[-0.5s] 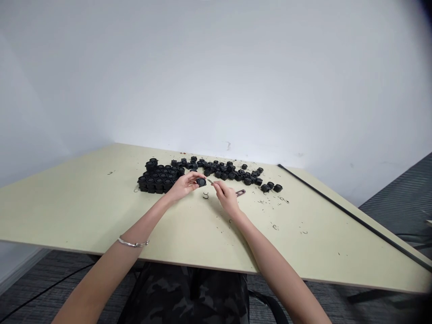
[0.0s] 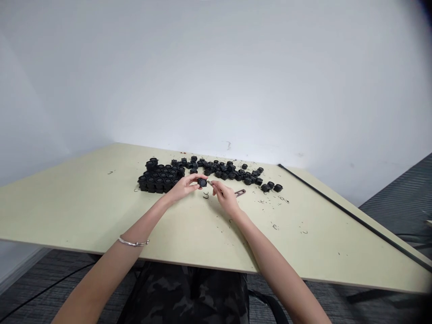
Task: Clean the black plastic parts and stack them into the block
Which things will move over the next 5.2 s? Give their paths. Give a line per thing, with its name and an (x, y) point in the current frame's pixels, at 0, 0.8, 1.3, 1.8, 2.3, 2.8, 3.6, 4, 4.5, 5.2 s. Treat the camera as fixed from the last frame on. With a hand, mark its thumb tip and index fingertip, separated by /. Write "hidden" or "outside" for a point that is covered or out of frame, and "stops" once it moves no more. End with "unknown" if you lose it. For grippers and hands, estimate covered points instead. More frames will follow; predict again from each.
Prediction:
right hand: (214, 186)/(209, 184) (212, 188)/(207, 185) (211, 187)/(206, 185) (212, 186)/(208, 189) (211, 187)/(208, 193) (210, 187)/(208, 194) (210, 187)/(206, 185) (208, 188)/(206, 187) (208, 188)/(204, 190) (206, 190)/(204, 192)

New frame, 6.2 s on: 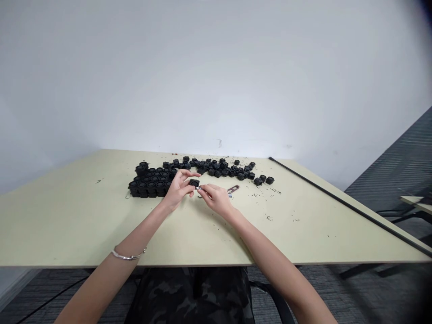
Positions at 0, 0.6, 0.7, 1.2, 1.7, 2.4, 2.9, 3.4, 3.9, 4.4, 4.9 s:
slim metal craft knife: (198, 188) (199, 188) (198, 188) (198, 188) (199, 188) (201, 190) (200, 192) (201, 191) (203, 188) (204, 186) (209, 182)
left hand: (196, 187)/(190, 176) (197, 187)/(190, 175) (197, 187)/(190, 175) (198, 187)/(191, 175) (197, 188)/(191, 175) (197, 189)/(193, 178) (198, 190)/(193, 178) (198, 191)/(193, 178) (198, 189)/(193, 176) (197, 186)/(192, 174) (188, 178)/(190, 170)
right hand: (199, 190)/(199, 192) (199, 190)/(198, 192) (199, 190)/(198, 191) (200, 190)/(199, 191) (199, 190)/(199, 191) (200, 192)/(201, 186) (201, 194)/(198, 183) (201, 192)/(198, 184) (201, 189)/(199, 189) (202, 187)/(200, 184) (206, 182)/(205, 179)

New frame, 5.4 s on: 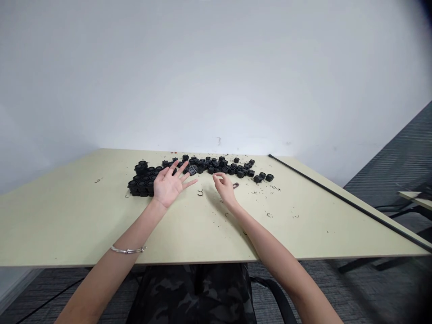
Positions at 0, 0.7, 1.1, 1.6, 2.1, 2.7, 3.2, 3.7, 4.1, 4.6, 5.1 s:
small black plastic part: (192, 170) (194, 171) (204, 179) (206, 181) (202, 183) (116, 162) (133, 172) stops
slim metal craft knife: hidden hidden (219, 203) (211, 188) (207, 191) stops
left hand: (171, 167)/(180, 162) (173, 168)/(182, 161) (181, 172)/(194, 165) (199, 183)/(200, 177) (202, 186)/(199, 178) (115, 166)/(114, 162) (129, 172)/(128, 172) (128, 172)/(126, 172) stops
right hand: (214, 175)/(213, 178) (212, 174)/(211, 178) (202, 180)/(204, 183) (205, 185)/(206, 177) (203, 189)/(204, 177) (204, 185)/(205, 174) (205, 187)/(206, 175) (206, 187)/(205, 177) (206, 188)/(204, 178) stops

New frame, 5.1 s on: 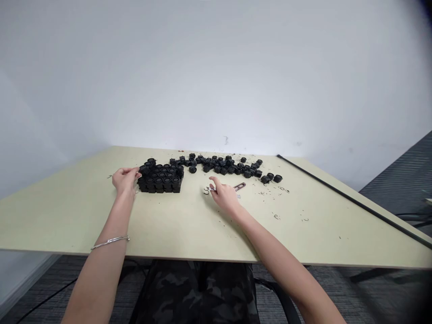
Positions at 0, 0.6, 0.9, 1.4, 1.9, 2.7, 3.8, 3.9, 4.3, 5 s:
small black plastic part: (192, 169) (192, 169) (192, 169) (192, 169) (196, 172) (200, 176) (198, 184) stops
slim metal craft knife: (212, 189) (211, 188) (212, 188) (222, 195) (219, 182) (218, 176) (208, 181) (209, 181) (207, 188) (206, 190)
left hand: (139, 168)/(133, 170) (142, 168)/(136, 171) (140, 165)/(136, 171) (159, 164)/(159, 165) (198, 172)/(206, 169) (198, 176)/(203, 177) (198, 180)/(200, 179) (198, 181)/(201, 180) (198, 181)/(202, 181) (200, 178)/(203, 181)
right hand: (212, 188)/(210, 179) (212, 188)/(209, 181) (212, 187)/(209, 181) (226, 172)/(220, 169) (217, 182)/(213, 176) (217, 184)/(214, 174) (211, 183)/(207, 189) (212, 182)/(209, 189) (204, 187)/(212, 199) (202, 189)/(211, 200)

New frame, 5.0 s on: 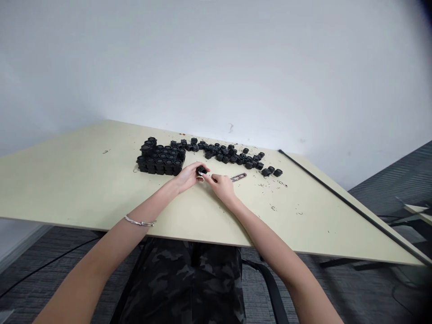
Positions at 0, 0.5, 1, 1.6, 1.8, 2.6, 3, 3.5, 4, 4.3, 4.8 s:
small black plastic part: (201, 171) (201, 171) (201, 169) (204, 165) (203, 165) (203, 167) (204, 167) (205, 167) (208, 166) (207, 164) (165, 152)
slim metal craft knife: (207, 176) (206, 176) (209, 172) (214, 166) (212, 167) (210, 170) (210, 173) (211, 175) (210, 171) (209, 174) (205, 173)
left hand: (204, 164)/(206, 167) (201, 165)/(203, 166) (202, 163)/(201, 164) (205, 166)/(205, 163) (203, 162)/(202, 164) (204, 162)/(202, 165) (204, 162)/(202, 164) (208, 167)/(206, 163) (210, 168)/(210, 162) (208, 166)/(207, 159) (166, 156)/(170, 150)
right hand: (204, 175)/(212, 187) (203, 175)/(212, 186) (208, 172)/(208, 172) (216, 169)/(213, 168) (214, 170)/(211, 171) (212, 172)/(212, 177) (211, 172)/(209, 179) (209, 177)/(209, 177) (208, 173)/(207, 175) (207, 173)/(204, 177) (205, 175)/(204, 179)

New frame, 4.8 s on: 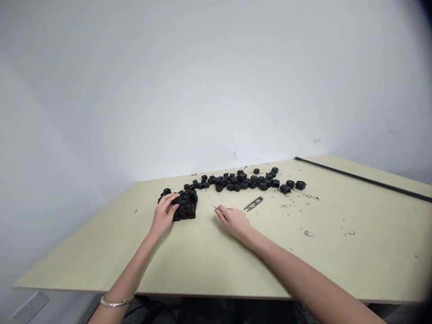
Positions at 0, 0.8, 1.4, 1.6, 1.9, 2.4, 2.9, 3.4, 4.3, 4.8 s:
small black plastic part: (175, 201) (157, 207) (158, 205) hidden hidden hidden hidden hidden hidden hidden
left hand: (177, 203)/(180, 196) (157, 210)/(161, 204) (160, 203)/(158, 199) (165, 198)/(159, 192) (165, 200)/(161, 190) (166, 198)/(161, 191) (155, 187)/(164, 189) (154, 189)/(166, 190) (168, 172)/(171, 169) (194, 180)/(193, 175)

